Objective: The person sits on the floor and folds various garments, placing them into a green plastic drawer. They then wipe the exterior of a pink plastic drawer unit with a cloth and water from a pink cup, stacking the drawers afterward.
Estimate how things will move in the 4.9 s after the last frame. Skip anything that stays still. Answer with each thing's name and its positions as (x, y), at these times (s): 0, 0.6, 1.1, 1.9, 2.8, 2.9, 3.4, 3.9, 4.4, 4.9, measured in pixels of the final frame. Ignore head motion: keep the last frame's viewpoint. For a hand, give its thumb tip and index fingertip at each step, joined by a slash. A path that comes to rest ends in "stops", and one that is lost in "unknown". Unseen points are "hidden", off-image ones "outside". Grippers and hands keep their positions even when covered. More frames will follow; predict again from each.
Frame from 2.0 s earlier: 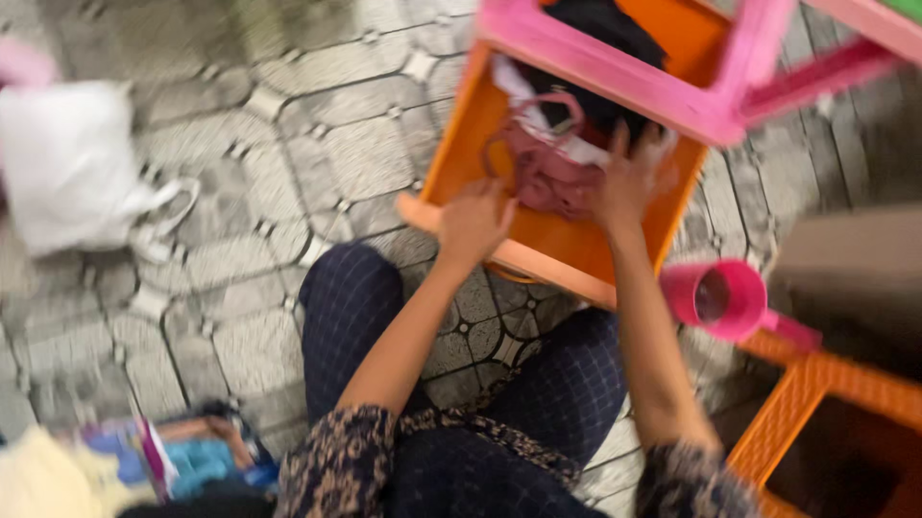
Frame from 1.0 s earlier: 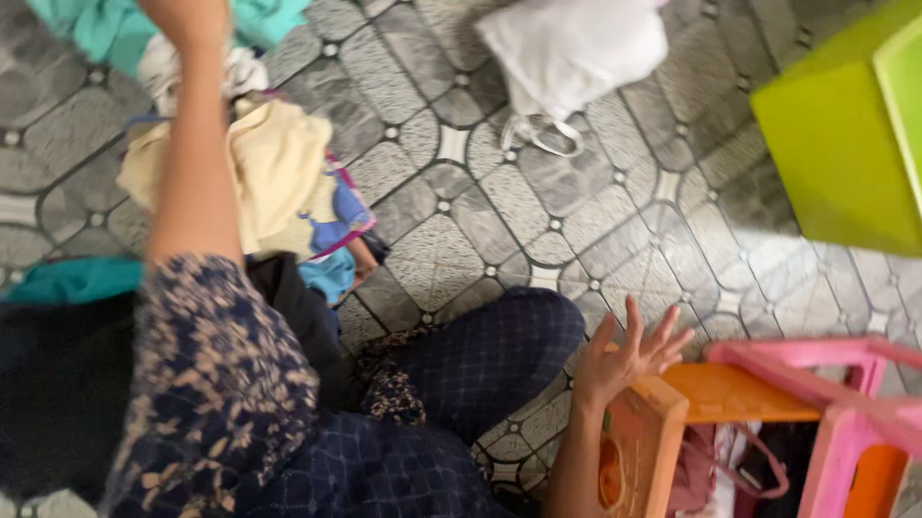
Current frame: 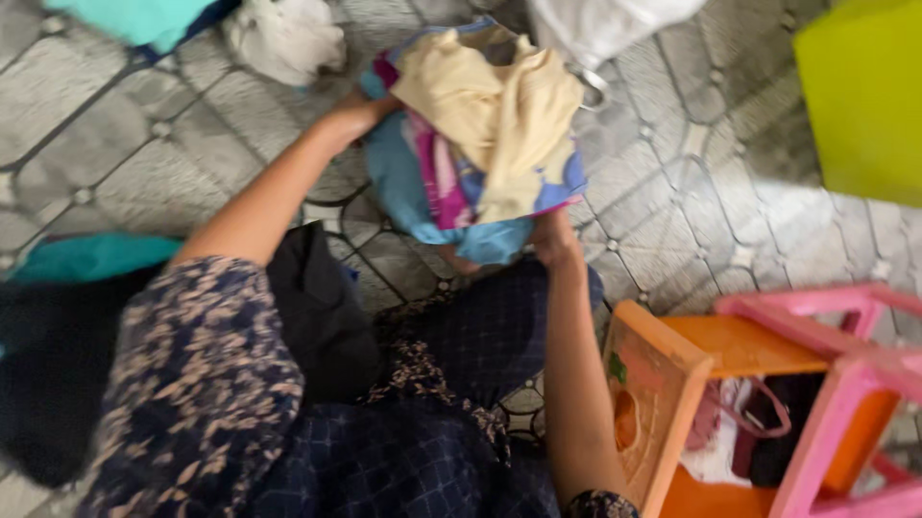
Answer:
stack of colorful clothes with cream top: (483, 137) (622, 156) (872, 475) (790, 405) (740, 470) stops
white cloth bag with straps: (605, 22) (605, 22) (605, 22) (605, 22) (605, 22) (605, 22) (597, 76) (648, 209) (568, 253) (758, 364)
small crumpled white cloth with blue trim: (285, 40) (285, 40) (285, 40) (285, 40) (285, 40) (285, 40) (285, 40) (285, 40) (417, 110) (856, 343)
left hand: (401, 97)/(388, 85) (566, 93)/(543, 72) (816, 355)/(796, 337) (756, 397)/(791, 364) (726, 318)/(731, 305) (668, 233)/(673, 220) (606, 65)/(576, 77) (573, 217)/(568, 196) (435, 135)/(413, 108) (694, 330)/(699, 302)
right hand: (547, 191)/(521, 187) (665, 262)/(648, 232) outside (753, 438)/(814, 445) (729, 412)/(782, 411) (745, 391)/(805, 407) (652, 312)/(672, 294) (635, 270)/(627, 242) (589, 290)/(566, 269) (700, 413)/(699, 387)

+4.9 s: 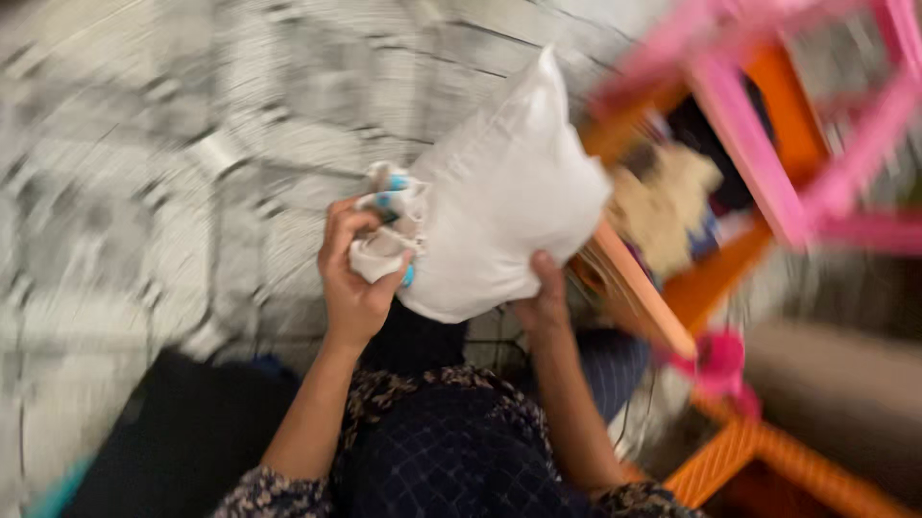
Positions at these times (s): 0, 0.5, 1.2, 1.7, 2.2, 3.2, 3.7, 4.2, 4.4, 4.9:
orange plastic drawer: (677, 230) (677, 230) (677, 230) (677, 230) (691, 193) (667, 139) (693, 170) stops
white cloth bag with straps: (497, 209) (797, 237) (653, 163) (771, 43) stops
small crumpled white cloth with blue trim: (386, 230) (724, 161) hidden hidden hidden hidden hidden hidden hidden hidden
left hand: (411, 250)/(381, 229) (685, 207)/(714, 163) (603, 217)/(645, 155) (609, 232)/(632, 173) (615, 214)/(648, 170) (650, 133)/(698, 87) (481, 48)/(493, 2) outside outside (454, 132)/(455, 94)
right hand: (540, 260)/(538, 225) (787, 280)/(773, 250) (666, 154)/(661, 170) (667, 242)/(690, 229) (652, 259)/(713, 254) (749, 187)/(752, 194) (644, 298)/(680, 288) (547, 207)/(546, 196) (548, 180)/(551, 167) (466, 126)/(504, 103)

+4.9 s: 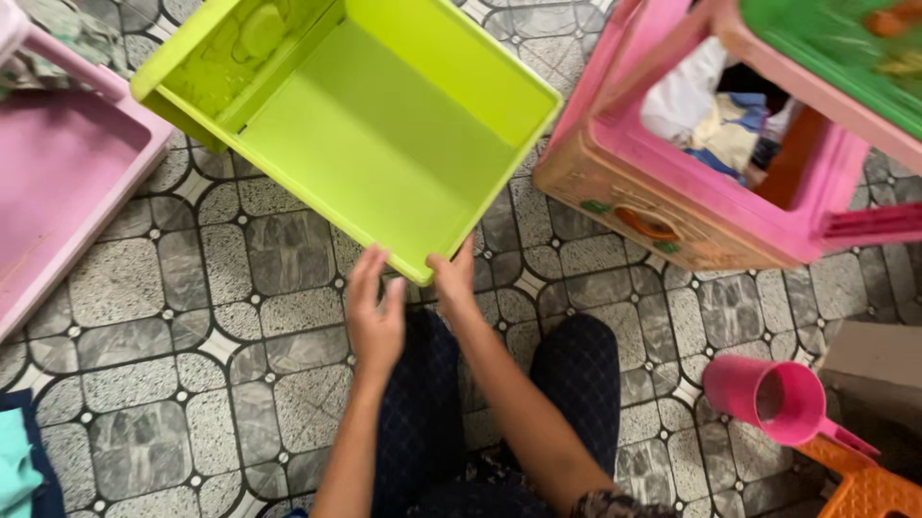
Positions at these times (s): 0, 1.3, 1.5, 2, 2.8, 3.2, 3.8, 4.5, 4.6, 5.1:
lime green plastic drawer: (360, 122) (499, 384) (585, 428) (885, 481) (886, 269) (875, 280) (835, 325) stops
left hand: (397, 284)/(387, 254) (389, 308)/(358, 282) (425, 359)/(406, 324) (683, 437)/(674, 378) (725, 178)/(702, 148) (686, 309)/(622, 246) (459, 495)/(423, 468) outside outside outside
right hand: (429, 252)/(461, 215) (607, 510)/(610, 464) outside/(800, 466) outside outside (831, 367)/(891, 358) (631, 413)/(643, 395) outside outside/(460, 506) (492, 490)/(484, 478)

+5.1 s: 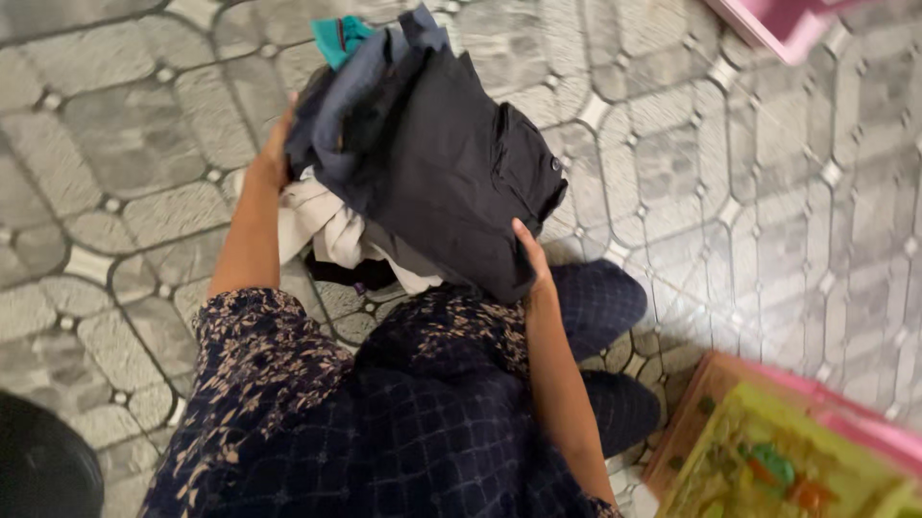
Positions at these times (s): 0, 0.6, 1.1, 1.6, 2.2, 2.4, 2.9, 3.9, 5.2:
stack of dark clothes with black trousers on top: (418, 165) (451, 127) (498, 111) (548, 107) outside outside outside outside outside
left hand: (302, 99)/(331, 118) (382, 85)/(402, 97) (424, 120)/(439, 131) (542, 185)/(542, 194) outside/(859, 506) outside outside outside outside
right hand: (519, 221)/(500, 221) (539, 201)/(544, 191) (551, 173)/(578, 132) (593, 274)/(666, 199) outside outside outside outside (780, 491)/(818, 479)

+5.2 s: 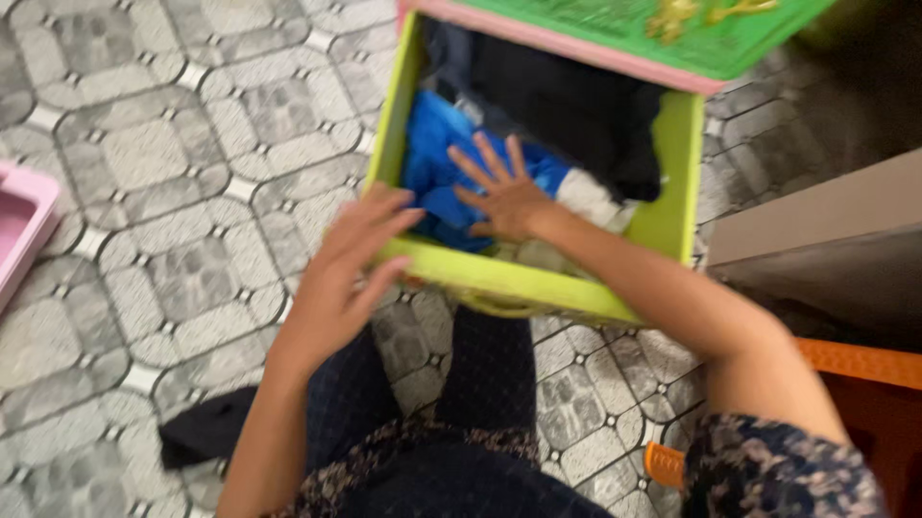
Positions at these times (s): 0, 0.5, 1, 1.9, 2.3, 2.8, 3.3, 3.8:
stack of dark clothes with black trousers on top: (533, 144) (483, 183) stops
black garment with purple detail: (209, 429) (209, 429) (225, 471) (433, 286) (381, 250) stops
left hand: (402, 264)/(402, 218) (203, 409)/(178, 398) (218, 457)/(221, 452) (222, 397)/(221, 381) (326, 352)/(314, 327) (323, 356)/(313, 330) outside outside
right hand: (469, 232)/(455, 186) (474, 232)/(454, 184) (240, 468)/(212, 424) (512, 292)/(570, 262) (503, 313)/(495, 275) (343, 372)/(323, 362) (180, 509)/(171, 507) outside/(179, 512)

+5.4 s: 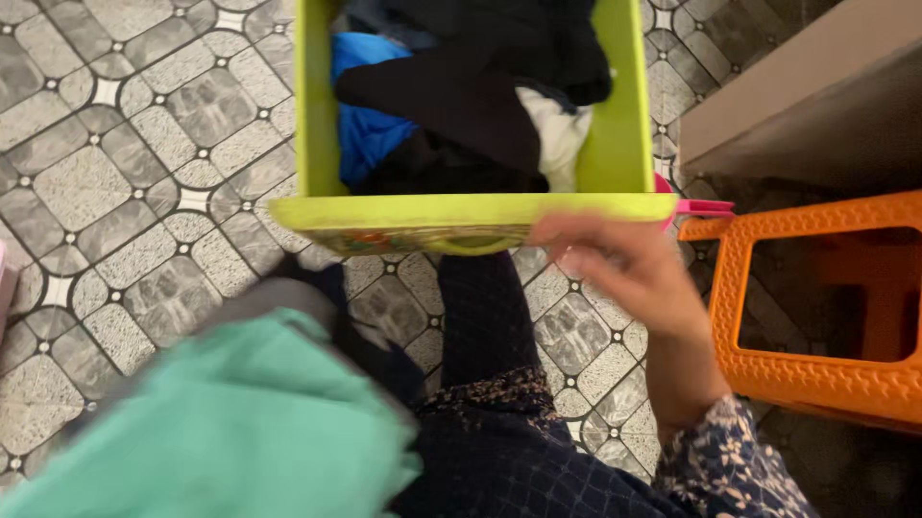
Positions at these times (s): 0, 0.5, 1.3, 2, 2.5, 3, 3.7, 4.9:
lime green plastic drawer: (473, 122) (457, 53) (457, 53) (457, 53) (457, 53) (457, 53) (457, 53) (436, 16)
bundle of clothes with mint green top: hidden (285, 54) (401, 64) (395, 93) (440, 100) (472, 52) (452, 24) hidden
right hand: (537, 277)/(514, 229) outside outside (598, 104)/(584, 68) (503, 124)/(529, 25) (548, 72)/outside (463, 65)/outside outside

